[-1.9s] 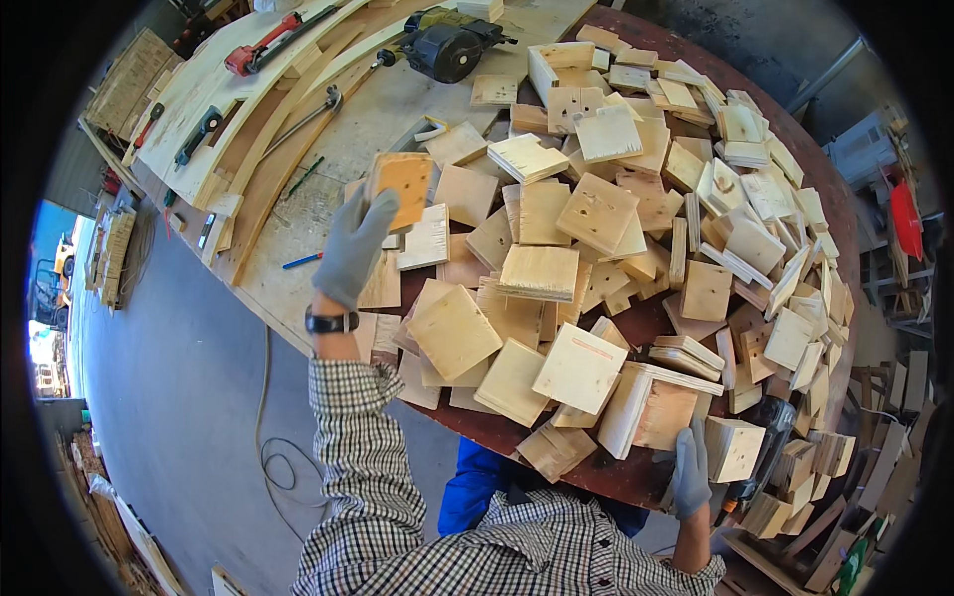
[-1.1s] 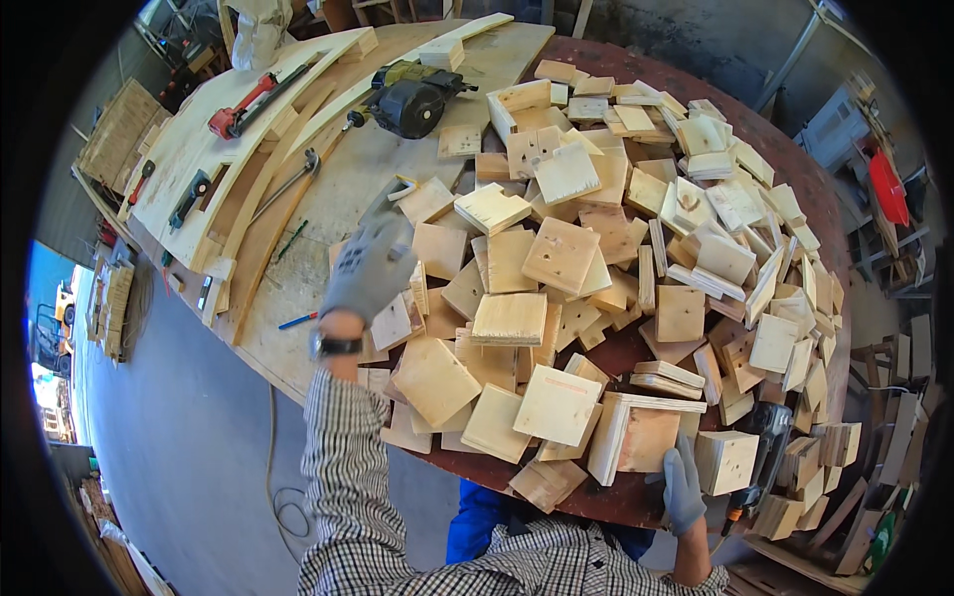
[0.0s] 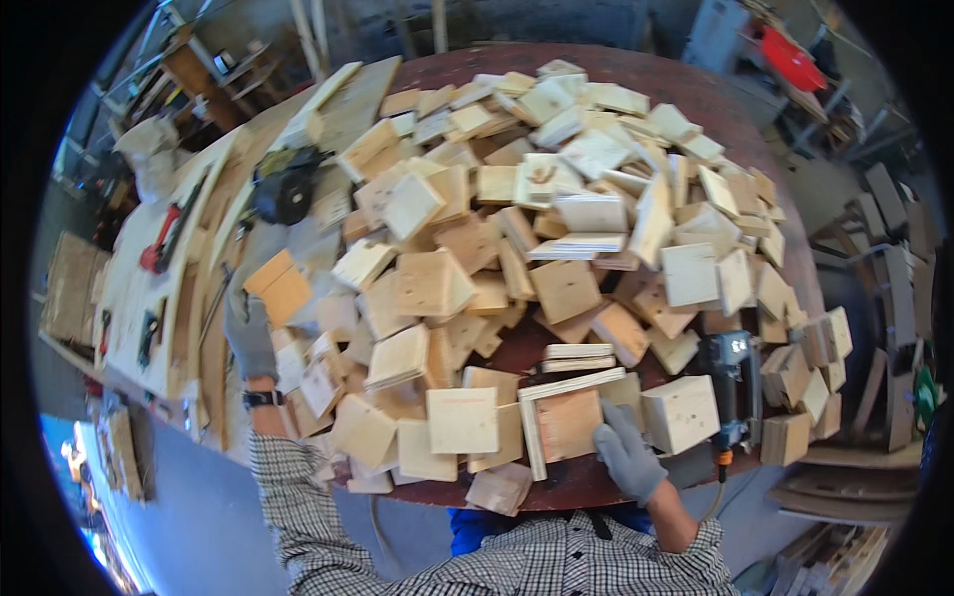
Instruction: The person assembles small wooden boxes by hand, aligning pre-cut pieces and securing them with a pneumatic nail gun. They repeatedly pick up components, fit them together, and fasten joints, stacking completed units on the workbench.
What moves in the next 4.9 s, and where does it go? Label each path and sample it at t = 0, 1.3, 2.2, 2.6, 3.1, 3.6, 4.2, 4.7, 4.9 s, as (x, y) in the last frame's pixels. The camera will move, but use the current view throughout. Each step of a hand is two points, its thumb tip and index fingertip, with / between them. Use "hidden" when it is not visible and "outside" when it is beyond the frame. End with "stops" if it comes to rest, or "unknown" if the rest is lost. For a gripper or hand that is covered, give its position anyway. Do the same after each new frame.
tan plywood square with a seam: (277, 286) (483, 405) (332, 380) (339, 392) (358, 419) stops
thick pale plywood block: (680, 413) (680, 413) (677, 408) (745, 408) (628, 418) (625, 416) (621, 415) (677, 395) (672, 397)
left hand: (258, 297)/(254, 273) (439, 404)/(436, 364) (305, 388)/(296, 371) (330, 397)/(302, 380) (559, 469)/(561, 422) (559, 450)/(570, 406) (571, 450)/(594, 411) (560, 447)/(578, 401) (561, 447)/(577, 395)
right hand: (603, 434)/(603, 407) (590, 418)/(590, 387) (647, 437)/(716, 394) (740, 436)/(771, 398) (616, 448)/(669, 397) (595, 443)/(641, 399) (587, 448)/(632, 398) (650, 422)/(694, 379) (644, 423)/(687, 384)

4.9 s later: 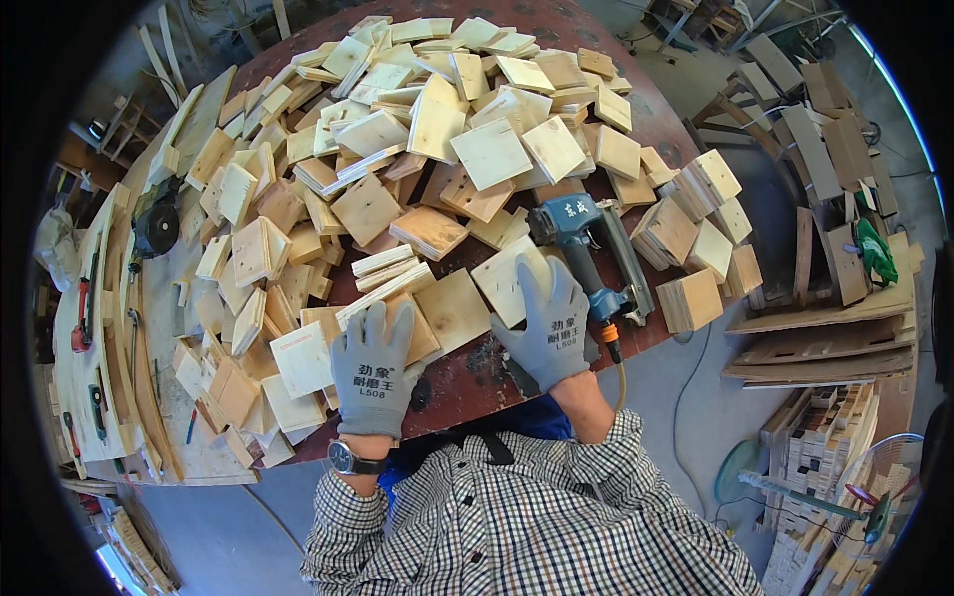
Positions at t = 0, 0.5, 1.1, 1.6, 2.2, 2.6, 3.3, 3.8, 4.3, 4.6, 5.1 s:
pair of orange plywood squares: (402, 329) (402, 329) (383, 326) (390, 333) (380, 345) (363, 379) (369, 383) (355, 402) (381, 402) (404, 455) (402, 469)
white-streaked plywood square: hidden hidden hidden hidden (410, 335) (409, 329) (404, 351) (431, 321) (402, 346) (369, 387) (365, 421)
left hand: (418, 366)/(404, 307) (407, 367)/(390, 317) (388, 356)/(375, 312) (392, 372)/(381, 315) (377, 391)/(350, 340) (364, 430)/(325, 382) (387, 433)/(339, 394) (338, 442)/(332, 401) (363, 425)/(364, 377) (379, 489)/(386, 419) (394, 512)/(387, 447)
right hand: (498, 318)/(525, 263) (491, 335)/(517, 276) (434, 364)/(447, 336) (423, 361)/(433, 343) (427, 360)/(438, 336) (422, 351)/(438, 334) (419, 398)/(432, 364) (460, 348)/(472, 324) (440, 377)/(449, 347) (414, 408)/(417, 379) (371, 328)/(362, 300)

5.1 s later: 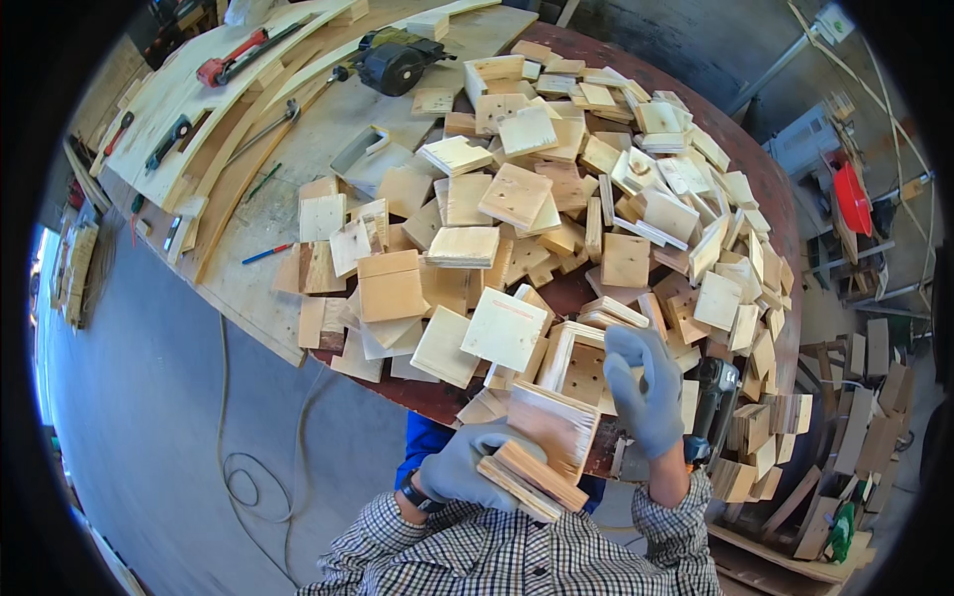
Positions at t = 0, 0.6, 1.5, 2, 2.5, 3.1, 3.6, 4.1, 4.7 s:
tan plywood square with a seam: (391, 285) (391, 285) (402, 263) (589, 333) (552, 433) (563, 453) (614, 432) (595, 497) (594, 525)
pair of orange plywood squares: (531, 480) (517, 474) (504, 482) (457, 454) (451, 474) (461, 475) (484, 461) (487, 467) (465, 488)
white-streaked plywood square: (552, 426) (530, 419) (517, 420) (482, 395) (488, 423) (506, 431) (526, 412) (514, 402) (499, 414)
left hand: (510, 515)/(535, 454) (498, 506)/(521, 446) (483, 515)/(509, 455) (446, 452)/(457, 416) (437, 401)/(483, 396) (446, 407)/(502, 393) (451, 446)/(493, 401) (465, 479)/(494, 416) (430, 430)/(471, 443)
right hand: (611, 362)/(615, 335) (551, 274)/(555, 245) (420, 301)/(402, 223) (562, 400)/(581, 310) (537, 501)/(575, 378) (543, 484)/(597, 390) (573, 502)/(630, 377) (574, 554)/(601, 450) (618, 594)/(586, 474)

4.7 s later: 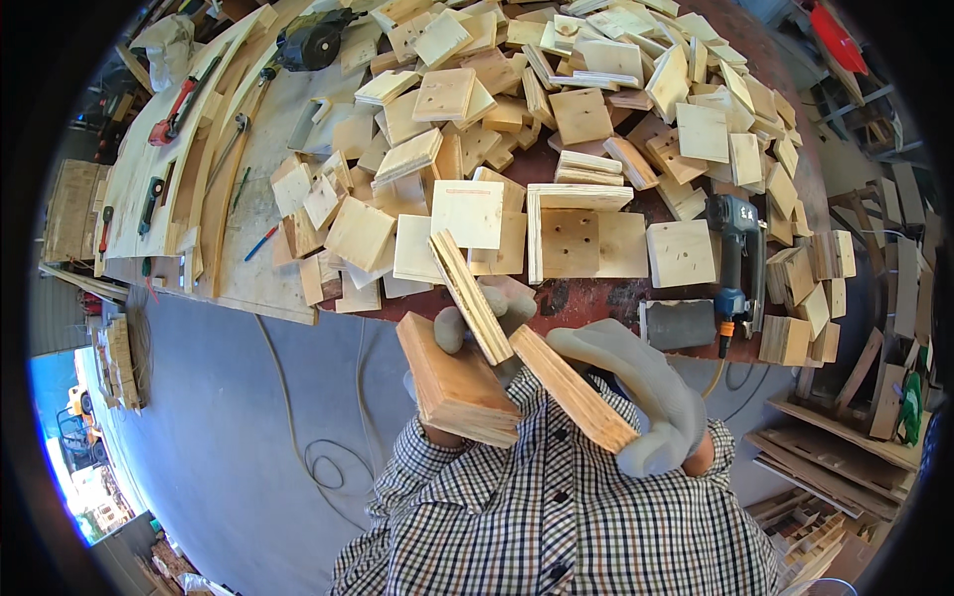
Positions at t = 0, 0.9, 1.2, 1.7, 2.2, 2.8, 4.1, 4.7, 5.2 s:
tan plywood square with a seam: (572, 389) (580, 454) (574, 457) (563, 461) (571, 450) (571, 454) (545, 437) (688, 237) (511, 76)
pair of orange plywood squares: (455, 381) (456, 425) (450, 430) (449, 427) (457, 416) (457, 411) (453, 397) (487, 380) (495, 389)
white-streaked plywood square: (470, 295) (451, 345) (441, 356) (443, 356) (455, 346) (456, 340) (453, 330) (486, 322) (494, 326)
left hand: (408, 331)/(444, 331) (407, 370)/(451, 312) (396, 384)/(447, 326) (394, 357)/(456, 345) (427, 373)/(470, 331) (416, 356)/(464, 321) (427, 343)/(470, 327) (486, 350)/(499, 331) (482, 382)/(488, 358)
right hand: (631, 484)/(567, 333) (665, 518)/(550, 377) (644, 504)/(555, 388) (606, 515)/(528, 401) (637, 500)/(551, 389) (636, 503)/(553, 389) (588, 480)/(534, 363) (720, 255)/(684, 197) (636, 162)/(636, 121)

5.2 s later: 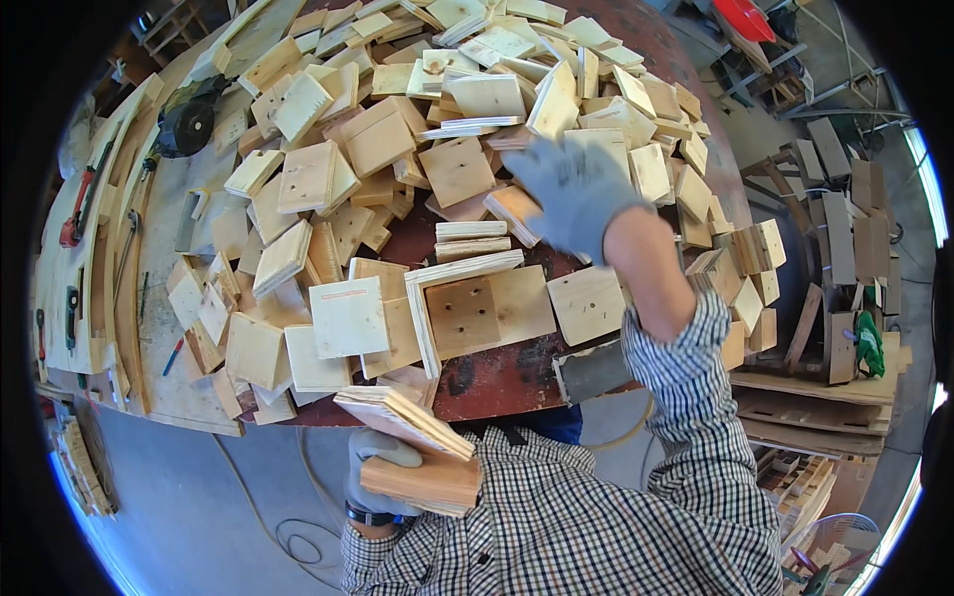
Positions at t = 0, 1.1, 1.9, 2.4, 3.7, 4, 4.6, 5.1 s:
pair of orange plywood squares: (422, 483) (412, 404) (378, 411) (377, 409) (438, 397) (481, 374) (458, 310) (453, 301)
white-streaked plywood square: (404, 422) (391, 325) (352, 346) (356, 342) (407, 331) (354, 344) (377, 318) (383, 317)
reddish-brown plywood square: (516, 213) (532, 399) (465, 317) (468, 310) (468, 310) (468, 310) hidden hidden
left hand: (407, 481)/(407, 453) (396, 420)/(398, 364) (354, 434)/(350, 381) (342, 430)/(347, 384) (440, 415)/(420, 363) (382, 398)/(371, 363) (444, 378)/(402, 333) (437, 368)/(407, 330)
right hand: (523, 211)/(518, 161) (567, 359)/(540, 327) (470, 346)/(497, 289) (469, 347)/(528, 284) (474, 435)/(488, 361) (514, 383)/(514, 341) (475, 324)/(507, 285) (452, 348)/(487, 277)

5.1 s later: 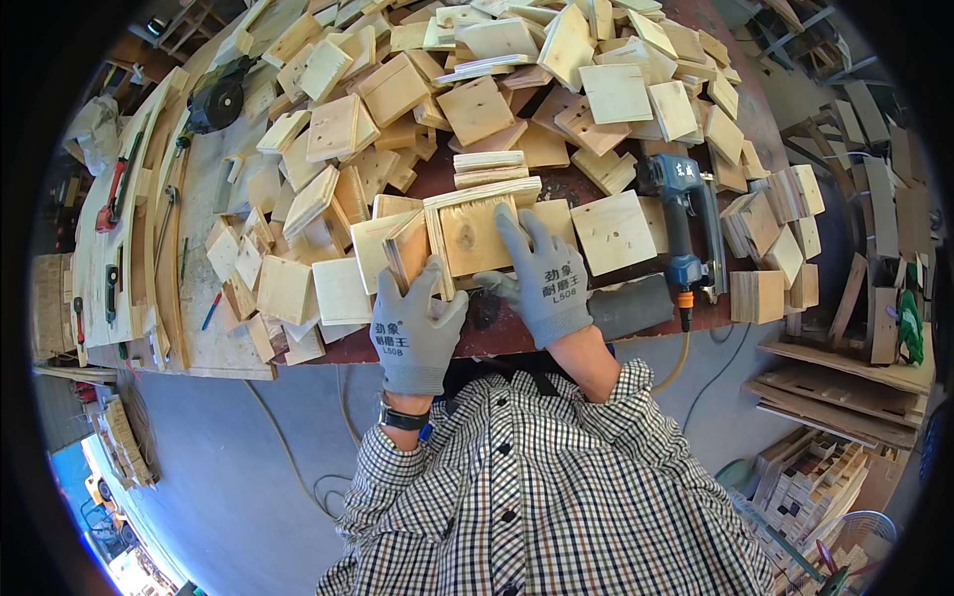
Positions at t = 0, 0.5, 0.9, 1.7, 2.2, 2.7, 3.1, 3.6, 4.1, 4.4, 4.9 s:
thick pale plywood block: (613, 232) (603, 228) (583, 228) (545, 224) (548, 223) (546, 222) (574, 215) (598, 217) (597, 229) (609, 215) (611, 216)
white-streaked plywood square: (407, 250) (346, 259) (336, 258) (344, 252) stops
left hand: (460, 301)/(430, 263) (349, 284)/(325, 245) (379, 266)/(333, 213) (462, 274)/(475, 199) (464, 270)/(470, 200) (469, 258)/(473, 197) (469, 256)/(475, 197) (463, 263)/(472, 198) (458, 273)/(466, 206) (463, 278)/(473, 204) (468, 274)/(477, 205)
right hand: (476, 281)/(509, 210) (578, 264)/(615, 201) (560, 265)/(612, 198) (557, 271)/(554, 219) (520, 279)/(560, 212) (513, 267)/(560, 209) (550, 253)/(591, 201) (573, 251)/(615, 204) (569, 261)/(613, 219) (576, 245)/(618, 204) (499, 282)/(516, 225)

